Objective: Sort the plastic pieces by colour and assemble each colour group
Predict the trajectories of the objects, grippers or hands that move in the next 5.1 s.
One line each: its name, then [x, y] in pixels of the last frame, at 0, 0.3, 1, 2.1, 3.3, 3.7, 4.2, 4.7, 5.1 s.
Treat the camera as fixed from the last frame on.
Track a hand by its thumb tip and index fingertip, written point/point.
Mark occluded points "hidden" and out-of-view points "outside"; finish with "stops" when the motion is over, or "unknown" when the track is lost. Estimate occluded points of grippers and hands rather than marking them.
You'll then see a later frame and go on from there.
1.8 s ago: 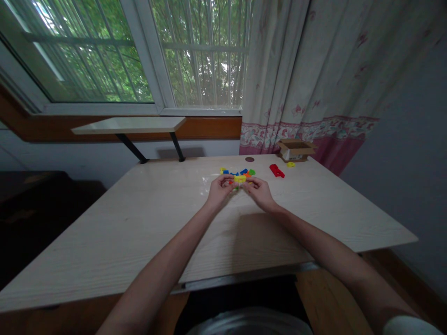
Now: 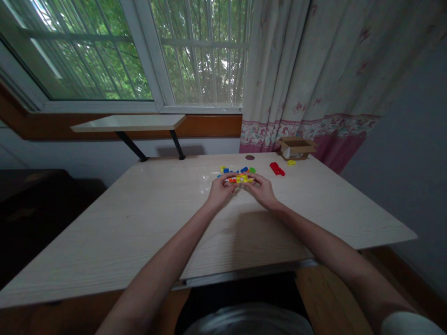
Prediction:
yellow plastic block: [242, 178] [242, 178] [246, 175] [245, 179] [241, 177] [238, 180] [240, 179] [259, 165] [291, 166]
left hand: [240, 185]/[239, 176] [241, 185]/[239, 176] [240, 180]/[235, 169] [244, 187]/[242, 175] [239, 185]/[237, 175] [239, 186]/[238, 177] [239, 185]/[237, 176] [235, 183]/[233, 174] [228, 179]/[226, 171]
right hand: [244, 184]/[243, 174] [244, 184]/[243, 174] [245, 184]/[243, 182] [248, 174]/[246, 182] [247, 180]/[247, 176] [244, 185]/[243, 177] [245, 181]/[245, 180] [262, 164]/[262, 166] [296, 163]/[297, 167]

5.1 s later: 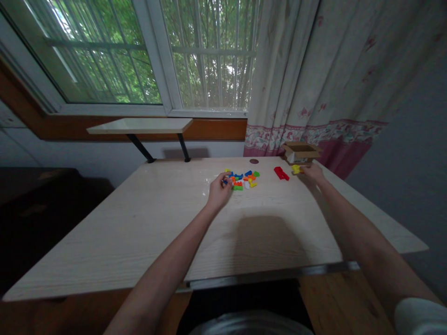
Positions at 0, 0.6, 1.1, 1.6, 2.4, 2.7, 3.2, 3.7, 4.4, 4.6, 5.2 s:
left hand: [233, 182]/[232, 174] [230, 182]/[230, 175] [230, 182]/[232, 178] [230, 183]/[233, 179] [231, 183]/[233, 180] [231, 183]/[233, 180] [230, 183]/[233, 180] [219, 181]/[222, 180] [216, 183]/[219, 181] [217, 183]/[219, 181] [225, 179]/[226, 177]
right hand: [301, 168]/[301, 172] [301, 174]/[301, 171] [300, 176]/[299, 171] [299, 177]/[299, 170] [299, 177]/[299, 170] [299, 176]/[299, 170] [299, 177]/[299, 169] [281, 170]/[277, 168] [230, 174]/[227, 167] [227, 177]/[226, 170] [231, 175]/[230, 165]

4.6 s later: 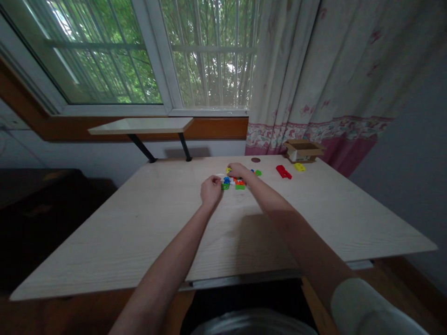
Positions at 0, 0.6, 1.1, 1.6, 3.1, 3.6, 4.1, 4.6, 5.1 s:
yellow plastic block: [228, 170] [234, 169] [250, 185] stops
left hand: [218, 182]/[221, 180] [226, 178]/[227, 176] [247, 189]/[245, 188] [247, 189]/[244, 186] [250, 187]/[248, 180] [246, 185]/[246, 180] [245, 184]/[245, 178] stops
right hand: [229, 176]/[227, 169] [232, 175]/[231, 164] [248, 191]/[247, 179] [248, 193]/[248, 177] [252, 185]/[250, 186] [253, 185]/[250, 186] [254, 182]/[251, 182] [252, 182]/[251, 184] [251, 187]/[250, 179]

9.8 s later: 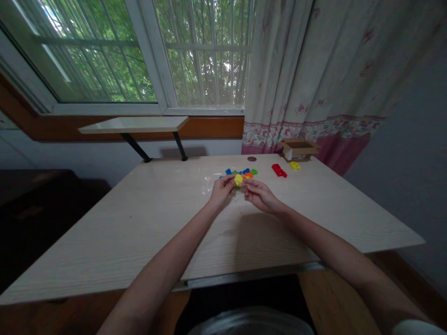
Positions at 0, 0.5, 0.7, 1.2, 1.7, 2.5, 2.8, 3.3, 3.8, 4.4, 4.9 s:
yellow plastic block: [239, 180] [239, 180] [243, 180] [244, 179] [246, 178] [251, 177] [246, 179] stops
right hand: [247, 187]/[242, 181] [247, 187]/[242, 180] [245, 187]/[244, 177] [247, 182]/[246, 176] [251, 179]/[247, 181] [252, 176]/[247, 179] [250, 179]/[247, 183] [249, 181]/[247, 185] [250, 179]/[249, 183] [251, 179]/[249, 185] [249, 182]/[246, 176]

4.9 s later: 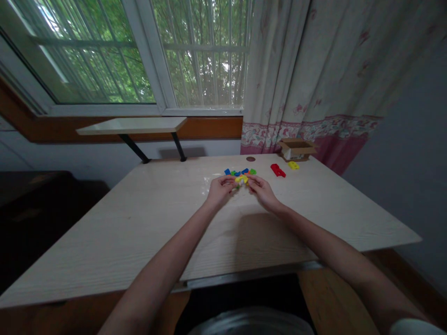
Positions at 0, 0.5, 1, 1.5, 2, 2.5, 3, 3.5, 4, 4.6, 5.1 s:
yellow plastic block: [242, 180] [243, 182] [259, 168] [297, 172] stops
left hand: [240, 184]/[237, 180] [239, 186]/[239, 181] [230, 185]/[233, 179] [224, 181]/[226, 179] [224, 182]/[227, 180] [225, 183]/[227, 181] [226, 183]/[228, 182] [223, 183]/[226, 182] [226, 183]/[228, 182] [230, 185]/[234, 184] [244, 185]/[243, 182]
right hand: [247, 182]/[245, 177] [244, 184]/[247, 179] [257, 170]/[258, 165] [301, 172]/[302, 173] [302, 173]/[301, 170] [301, 172]/[300, 169] [301, 172]/[300, 168] [290, 167]/[286, 164] [252, 186]/[249, 185] [254, 179]/[253, 179] [248, 181]/[247, 180]

